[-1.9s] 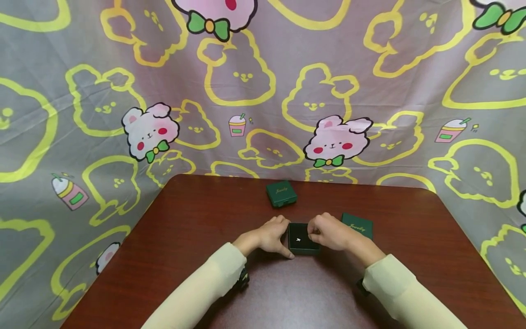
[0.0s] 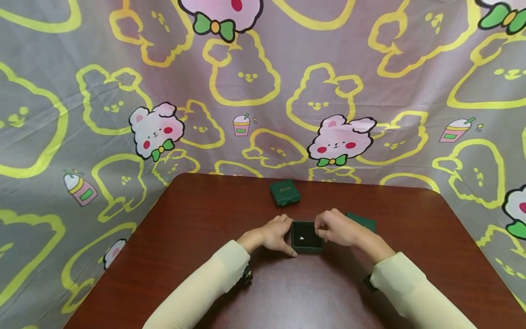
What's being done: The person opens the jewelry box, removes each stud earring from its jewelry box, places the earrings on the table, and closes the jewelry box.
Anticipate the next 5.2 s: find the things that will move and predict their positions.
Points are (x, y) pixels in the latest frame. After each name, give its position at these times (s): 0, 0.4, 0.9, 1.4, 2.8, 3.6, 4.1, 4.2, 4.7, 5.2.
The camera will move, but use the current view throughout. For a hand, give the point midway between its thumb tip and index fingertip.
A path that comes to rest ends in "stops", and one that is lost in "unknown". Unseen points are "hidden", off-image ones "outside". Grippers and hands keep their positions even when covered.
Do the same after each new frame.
small silver stud earring: (318, 230) (320, 230) (322, 231) (323, 231) (331, 236) (335, 238) stops
right hand: (317, 235) (319, 234) (320, 235) (321, 235) (330, 239) (334, 241) stops

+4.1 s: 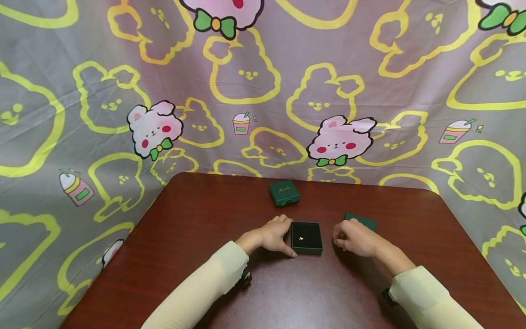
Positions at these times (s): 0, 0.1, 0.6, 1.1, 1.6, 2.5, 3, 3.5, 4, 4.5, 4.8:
right hand: (335, 243) (335, 243) (335, 244) (337, 245) (336, 244) (333, 237) (326, 236) (314, 238) (310, 241) (305, 240) (303, 240)

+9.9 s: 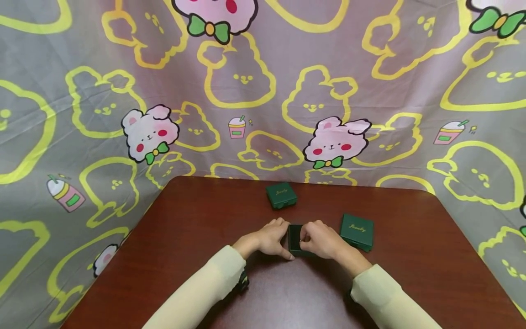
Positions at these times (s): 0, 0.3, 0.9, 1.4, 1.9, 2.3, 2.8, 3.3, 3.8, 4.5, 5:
right hand: (302, 245) (301, 245) (304, 244) (304, 242) (304, 242) (306, 242) (308, 242) (309, 240) (310, 240) (312, 240) (315, 240)

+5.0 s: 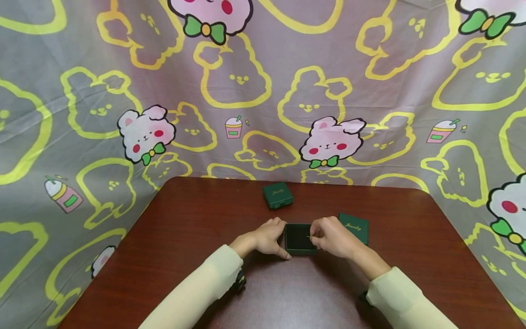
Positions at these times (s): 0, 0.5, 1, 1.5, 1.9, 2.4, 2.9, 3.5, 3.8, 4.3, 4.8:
small silver stud earring: (310, 237) (314, 237) (319, 237) (325, 239) (329, 243) stops
right hand: (310, 240) (315, 240) (319, 241) (327, 241) (334, 244) (339, 247) (336, 249) (337, 250) (341, 244) (350, 232) (353, 229)

